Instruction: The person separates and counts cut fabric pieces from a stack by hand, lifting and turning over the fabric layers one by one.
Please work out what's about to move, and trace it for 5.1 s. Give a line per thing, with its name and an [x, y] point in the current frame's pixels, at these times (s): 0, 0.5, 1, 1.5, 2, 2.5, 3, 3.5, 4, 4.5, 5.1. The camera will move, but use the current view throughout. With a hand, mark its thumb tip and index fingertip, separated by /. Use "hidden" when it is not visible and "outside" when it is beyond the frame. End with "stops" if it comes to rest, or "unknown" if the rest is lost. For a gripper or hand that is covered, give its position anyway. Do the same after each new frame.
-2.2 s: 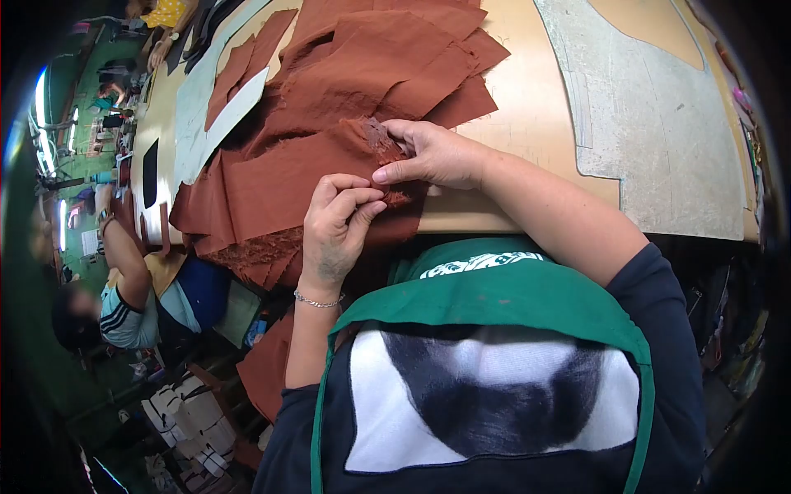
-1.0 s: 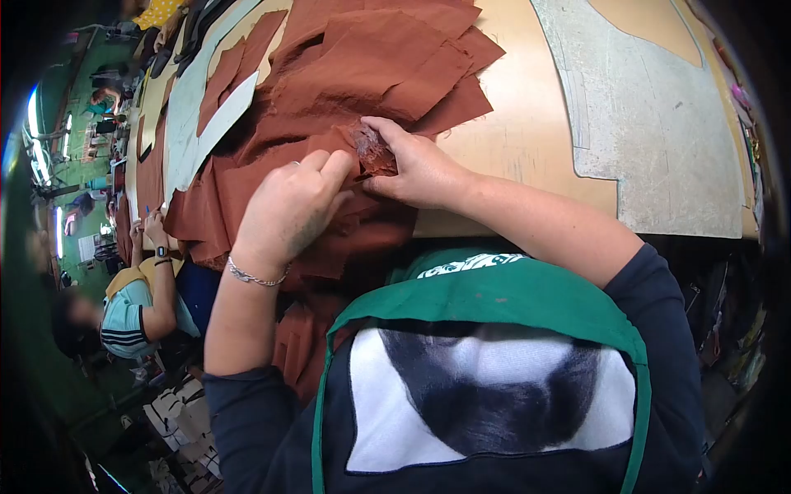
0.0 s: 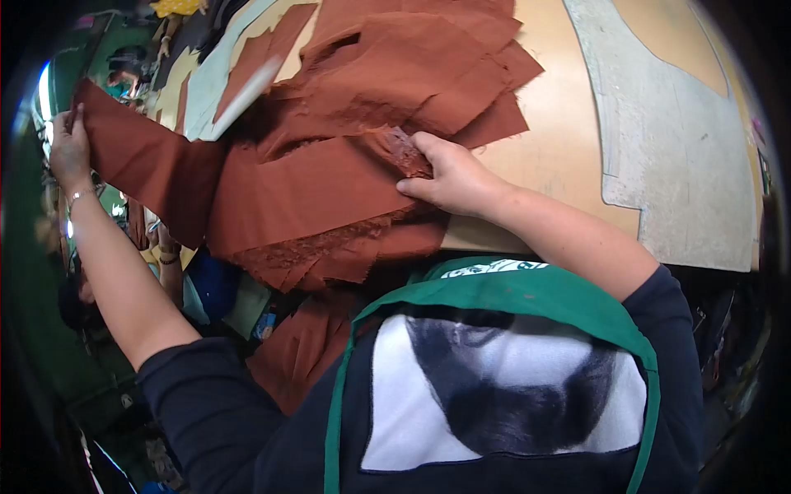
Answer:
stack of rust-brown fabric strips: [315, 195] [332, 190] [330, 196] [326, 199] [324, 199] [327, 199] [325, 200] [329, 200] [340, 204] [328, 206] [335, 202]
rust-brown fabric strip: [154, 167] [220, 177] [220, 177] [220, 177] [220, 177] [220, 177] [220, 177] [220, 177] hidden hidden hidden
rust-brown fabric strip: hidden hidden hidden hidden hidden hidden hidden [305, 198] [314, 193] [301, 203] [247, 198]
left hand: [83, 107]/[76, 116] [216, 161]/[193, 145] [410, 216]/[402, 194] [404, 215]/[396, 202] [417, 189]/[388, 201] [404, 198]/[396, 201] [416, 202]/[397, 204] [403, 200]/[395, 201] [226, 175]/[221, 180] [448, 213]/[387, 200] [146, 178]/[145, 180]
right hand: [401, 187]/[410, 157] [405, 189]/[398, 161] [401, 163]/[405, 169] [400, 165]/[406, 169] [403, 152]/[407, 172] [402, 155]/[411, 175] [403, 180]/[420, 174] [401, 200]/[401, 168] [417, 193]/[405, 153] [396, 188]/[410, 156] [403, 182]/[410, 158]

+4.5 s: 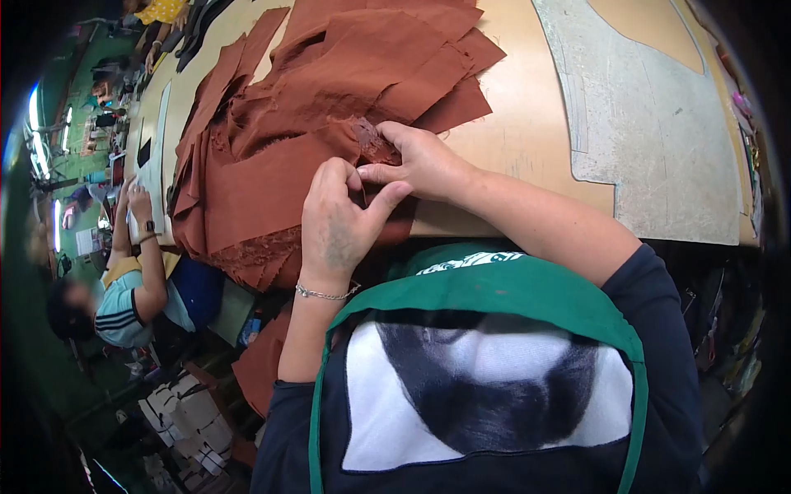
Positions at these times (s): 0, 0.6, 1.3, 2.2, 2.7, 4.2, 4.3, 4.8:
stack of rust-brown fabric strips: [297, 198] [303, 193] [287, 189] [284, 196] [286, 196] [301, 186] [305, 183] [297, 192]
rust-brown fabric strip: [266, 191] [221, 196] [195, 141] [242, 111] stops
rust-brown fabric strip: hidden hidden hidden hidden [259, 206] [217, 155] [211, 164] [211, 164]
left hand: [411, 195]/[352, 187] [126, 177]/[125, 180] [162, 134]/[162, 136] [388, 187]/[363, 200] [375, 190]/[365, 198] [215, 110]/[210, 107] [216, 110]/[202, 98] [391, 185]/[361, 196]
right hand: [361, 176]/[375, 146] [369, 171]/[375, 147] [368, 166]/[374, 145] [364, 142]/[380, 160] [363, 143]/[376, 161] [370, 178]/[372, 147] [368, 176]/[373, 149] [363, 151]/[376, 157]

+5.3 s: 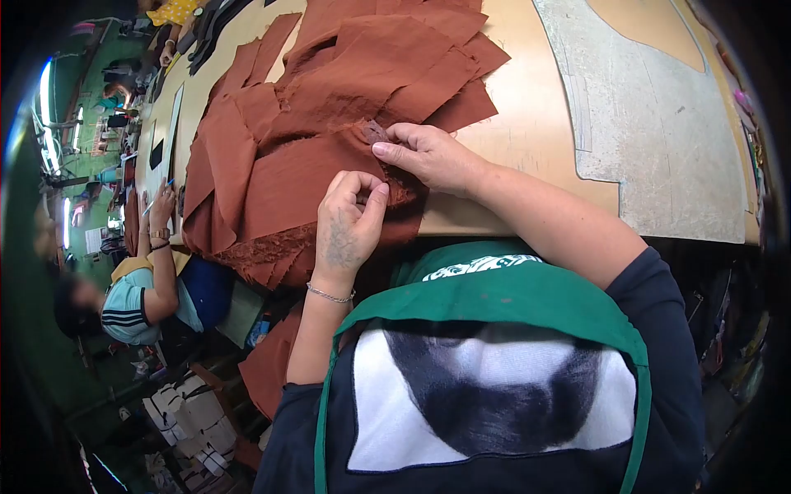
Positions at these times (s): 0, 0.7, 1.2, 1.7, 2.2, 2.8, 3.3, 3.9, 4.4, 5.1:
stack of rust-brown fabric strips: [309, 185] [334, 185] [325, 187] [289, 194] [320, 181] [305, 191] stops
rust-brown fabric strip: [297, 185] [317, 169] [258, 180] [147, 175] [237, 156] stops
left hand: [386, 187]/[376, 190] [322, 180]/[318, 182] [205, 143]/[199, 153] [49, 129]/[47, 140] [267, 161]/[253, 124] [398, 194]/[375, 190] [388, 192]/[362, 191] [382, 191]/[364, 192] [367, 193]/[364, 191] [368, 178]/[356, 188]
right hand: [373, 150]/[382, 156] [385, 185]/[384, 145] [383, 183]/[379, 149] [383, 178]/[386, 150] [374, 164]/[382, 157] [383, 178]/[377, 156] [388, 184]/[370, 148] [392, 184]/[371, 154] [390, 184]/[371, 155] [383, 171]/[379, 125]

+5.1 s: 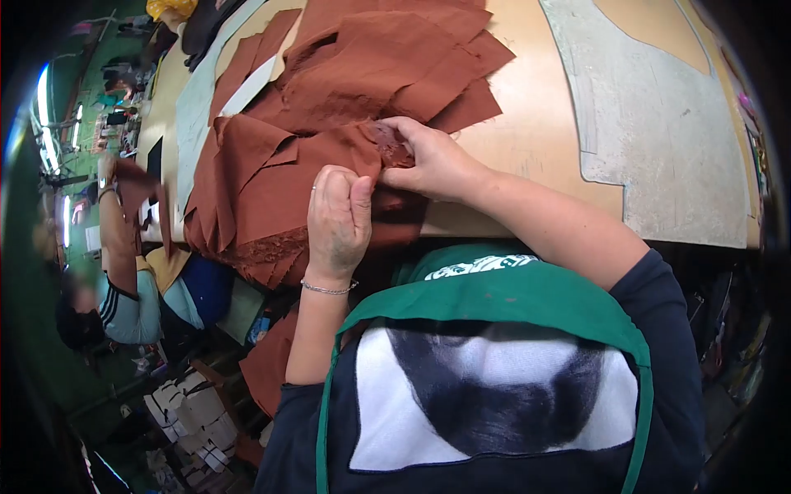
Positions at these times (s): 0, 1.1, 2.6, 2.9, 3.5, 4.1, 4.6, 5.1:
stack of rust-brown fabric strips: [307, 189] [289, 190] [304, 188] stops
rust-brown fabric strip: [290, 189] [155, 168] [210, 198] stops
left hand: [371, 179]/[358, 189] [61, 117]/[65, 122] [394, 181]/[373, 182] [378, 182]/[369, 184] [384, 187]/[372, 189] [382, 198]/[368, 176] [377, 184]/[361, 187] [368, 179]/[362, 181]
right hand: [385, 171]/[381, 124] [386, 164]/[393, 145] [386, 158]/[383, 157] [396, 175]/[377, 151] [394, 184]/[374, 149] [391, 165]/[377, 137] [389, 179]/[374, 144] [386, 185]/[374, 143]

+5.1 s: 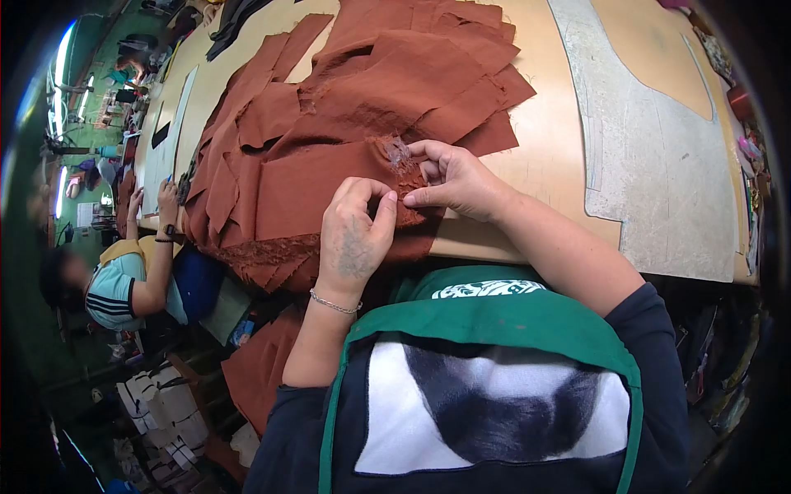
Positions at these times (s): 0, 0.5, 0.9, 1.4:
left hand: [390, 194]/[382, 195] [394, 195]/[386, 198] [369, 195]/[368, 199] [408, 229]/[392, 206]

